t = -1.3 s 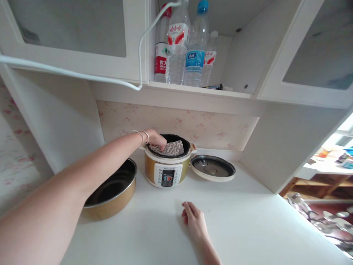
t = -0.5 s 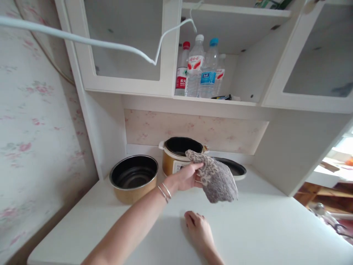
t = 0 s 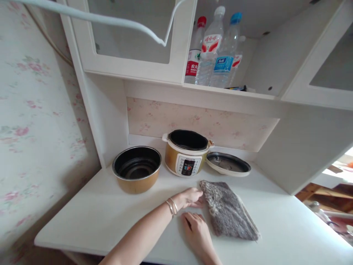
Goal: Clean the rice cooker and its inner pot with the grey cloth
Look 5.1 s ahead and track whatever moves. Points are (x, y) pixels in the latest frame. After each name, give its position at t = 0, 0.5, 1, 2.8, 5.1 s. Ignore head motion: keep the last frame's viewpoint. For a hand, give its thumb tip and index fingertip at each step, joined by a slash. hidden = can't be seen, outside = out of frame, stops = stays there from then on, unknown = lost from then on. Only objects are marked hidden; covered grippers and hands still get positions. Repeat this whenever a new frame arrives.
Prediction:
grey patterned cloth: (229, 211) (222, 200) stops
gold inner pot with black lining: (137, 169) (137, 169) (137, 168) (188, 138) (187, 140)
left hand: (205, 193)/(205, 198) (119, 189)/(121, 188) (115, 171)/(116, 167) (176, 135)/(177, 135) (167, 137)/(169, 135)
right hand: (185, 216)/(182, 223) (181, 208)/(178, 216) (158, 173)/(158, 169) (206, 138)/(203, 141) unknown

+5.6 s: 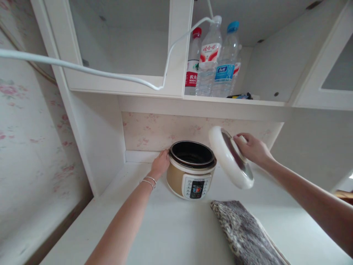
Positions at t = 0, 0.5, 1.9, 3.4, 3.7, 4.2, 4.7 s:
grey patterned cloth: (245, 233) (245, 233) (245, 233) (240, 160) (197, 144) (196, 143) (193, 160)
white and brown rice cooker lid: (232, 157) (191, 152) stops
right hand: (235, 137)/(236, 138) (184, 136)/(187, 135) (182, 142)/(185, 141) (243, 158)/(241, 152) (195, 140)/(195, 134) (192, 133)/(193, 135) (188, 153)/(188, 152)

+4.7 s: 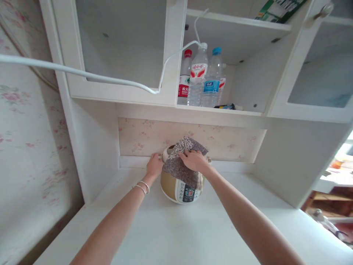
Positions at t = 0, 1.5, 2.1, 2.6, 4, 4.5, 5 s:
grey patterned cloth: (185, 162) (178, 151) (199, 170) (198, 171) (193, 151) (182, 163) (177, 165)
left hand: (160, 158)/(163, 154) (178, 142)/(178, 145) (210, 165)/(208, 157) (211, 174)/(212, 160) (214, 159)/(210, 160) (200, 171)/(201, 156) (191, 163)/(191, 156)
right hand: (181, 157)/(182, 155) (196, 209)/(190, 211) stops

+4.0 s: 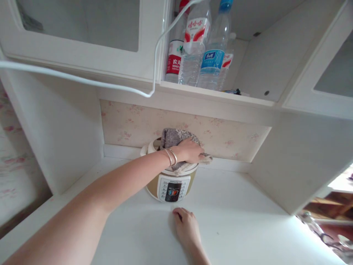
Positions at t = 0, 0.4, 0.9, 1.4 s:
grey patterned cloth: (182, 146) (164, 160) (157, 161) (183, 181)
left hand: (204, 157)/(200, 158) (184, 171)/(188, 153) (175, 160)/(177, 151) (205, 186)/(205, 173)
right hand: (178, 214)/(172, 216) (178, 215)/(172, 216) (177, 214)/(172, 215) (182, 231)/(175, 219)

